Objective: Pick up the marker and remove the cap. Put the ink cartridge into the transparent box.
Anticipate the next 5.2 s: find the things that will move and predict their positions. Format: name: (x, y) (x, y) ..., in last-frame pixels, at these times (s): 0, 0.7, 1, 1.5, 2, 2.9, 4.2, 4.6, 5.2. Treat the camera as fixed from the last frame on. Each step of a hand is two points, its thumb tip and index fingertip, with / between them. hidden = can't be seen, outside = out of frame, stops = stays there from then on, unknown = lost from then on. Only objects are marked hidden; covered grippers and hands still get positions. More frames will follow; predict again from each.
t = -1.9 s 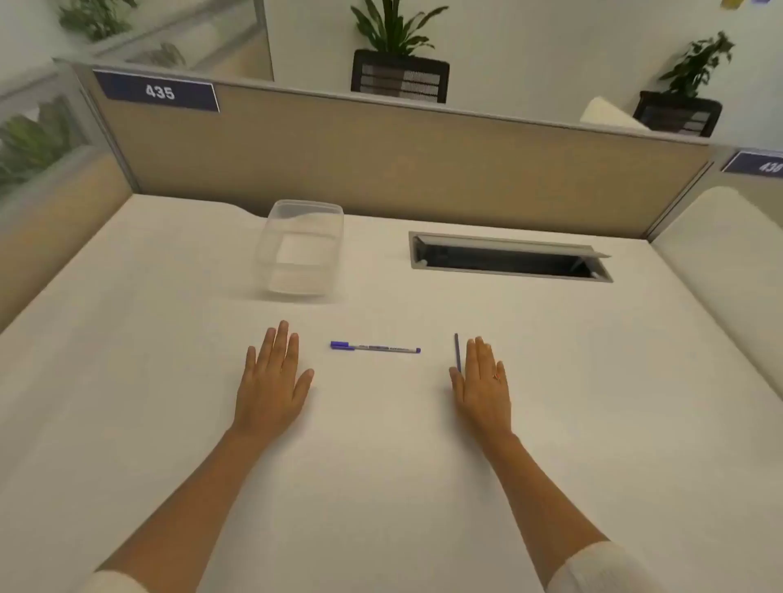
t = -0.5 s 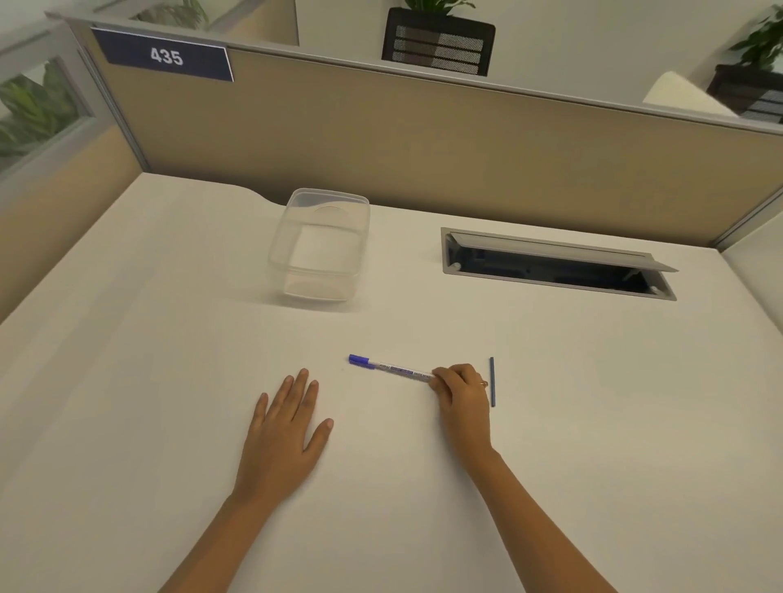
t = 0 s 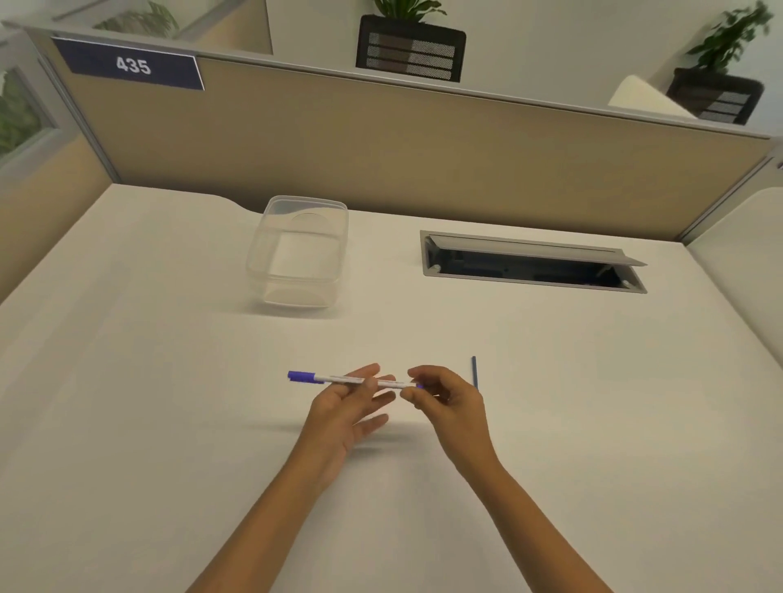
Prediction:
white marker with blue cap: (355, 381) (362, 355) (361, 344) (362, 343) (363, 344) (363, 356) (320, 356) (303, 363) (367, 346)
small blue end cap: (420, 386) hidden hidden hidden hidden hidden (398, 366) stops
left hand: (375, 381)/(380, 370) (384, 347)/(393, 356) (382, 345)/(389, 350) (376, 335)/(390, 341) (374, 337)/(391, 339) (381, 348)/(394, 345) (340, 351)/(352, 348) (327, 363)/(338, 361) (366, 364)/(370, 360)
right hand: (405, 391)/(406, 376) (425, 376)/(419, 395) (418, 374)/(424, 389) (421, 359)/(421, 384) (424, 368)/(427, 372) (431, 357)/(436, 397) (385, 386)/(393, 364) (410, 363)/(400, 369) (416, 373)/(409, 369)

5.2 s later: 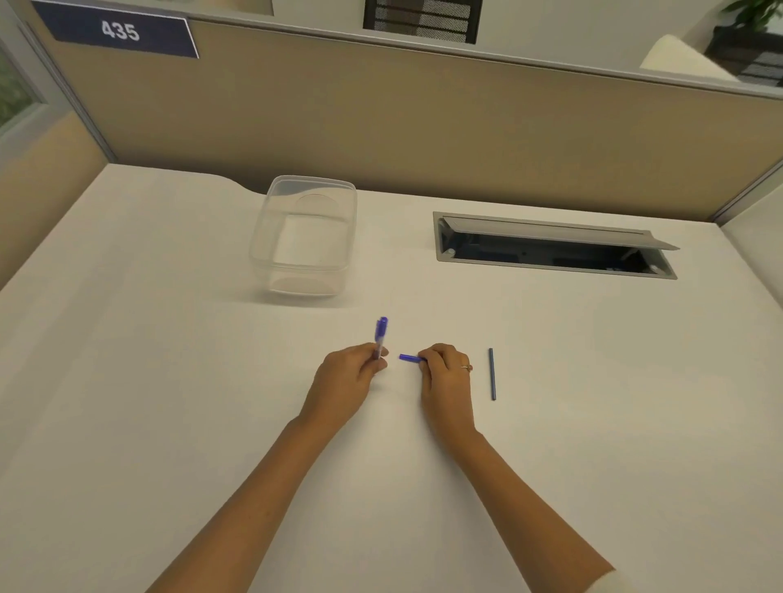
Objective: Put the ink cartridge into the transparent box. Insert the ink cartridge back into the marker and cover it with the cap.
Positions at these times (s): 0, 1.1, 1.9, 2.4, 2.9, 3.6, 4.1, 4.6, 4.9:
white marker with blue cap: (379, 341) (274, 357) (254, 332) (257, 330) (257, 330) (259, 341) (307, 353) (365, 360) (373, 359)
thin blue ink cartridge: hidden (365, 380) (331, 232) (318, 235) (308, 237) stops
thin blue ink cartridge: (492, 374) (492, 374) (492, 374) hidden hidden (492, 361) (494, 368) (485, 364) (495, 358)
left hand: (378, 359)/(382, 354) (281, 360)/(288, 355) (261, 327)/(266, 327) (260, 326)/(263, 324) (262, 326)/(264, 324) (266, 338)/(269, 338) (315, 353)/(318, 350) (367, 362)/(371, 353) (376, 359)/(380, 351)
right hand: (429, 366)/(422, 362) (429, 367)/(435, 346) (343, 247)/(340, 253) (311, 235)/(312, 232) (334, 188)/(341, 211) (482, 359)/(494, 361) (495, 373)/(501, 362) (498, 357)/(520, 349) (504, 349)/(536, 348)

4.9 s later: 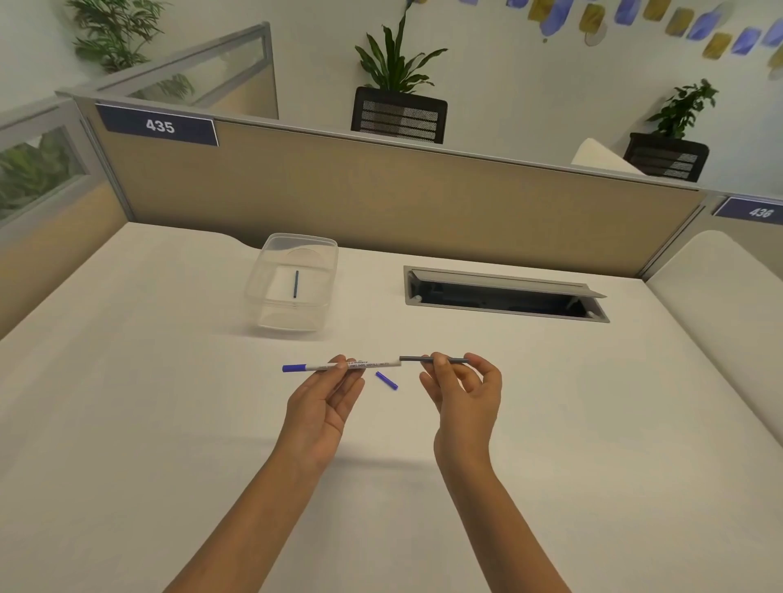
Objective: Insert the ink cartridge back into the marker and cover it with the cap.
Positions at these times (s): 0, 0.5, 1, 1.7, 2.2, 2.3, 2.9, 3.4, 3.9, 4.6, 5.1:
white marker with blue cap: (341, 367) (347, 364) (328, 375) (317, 391) (314, 391) (314, 392) (316, 392) (332, 376) (337, 358) (341, 351) (342, 343)
small blue end cap: (387, 380) (387, 380) (387, 380) (382, 389) (371, 397) (372, 398) (374, 391) (394, 384) hidden hidden hidden
left hand: (344, 367)/(348, 360) (349, 365)/(355, 358) (331, 374)/(336, 371) (322, 390)/(326, 386) (318, 391)/(323, 386) (319, 391)/(323, 387) (319, 390)/(322, 388) (335, 375)/(338, 371) (337, 353)/(346, 352) (343, 344)/(351, 346) (346, 339)/(352, 336)
right hand: (441, 353)/(465, 353) (421, 352)/(442, 347) (409, 374)/(406, 366) (393, 394)/(383, 398) (382, 398)/(372, 403) (384, 399)/(375, 403) (387, 391)/(382, 389) (403, 356)/(395, 390) (395, 368)/(395, 374) (405, 357)/(400, 379) (405, 350)/(404, 359)

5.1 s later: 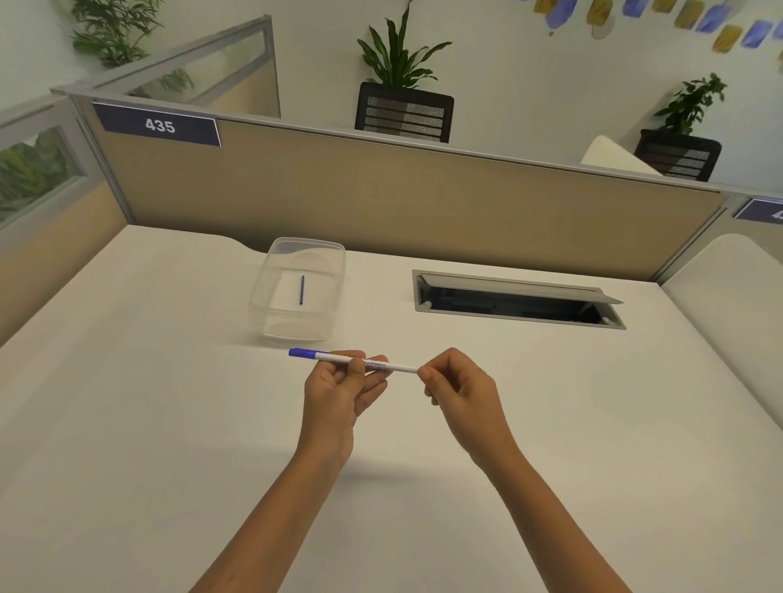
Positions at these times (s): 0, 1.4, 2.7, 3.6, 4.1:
white marker with blue cap: (356, 362) (365, 361) (372, 389) stops
left hand: (360, 357)/(366, 353) (366, 358)/(374, 352) (328, 389)/(333, 384) (320, 404)/(310, 386) (319, 421)/(303, 401)
right hand: (422, 369)/(423, 380) (439, 366)/(431, 374) (427, 395)/(419, 390) (439, 407)/(449, 387) (449, 431)/(466, 405)

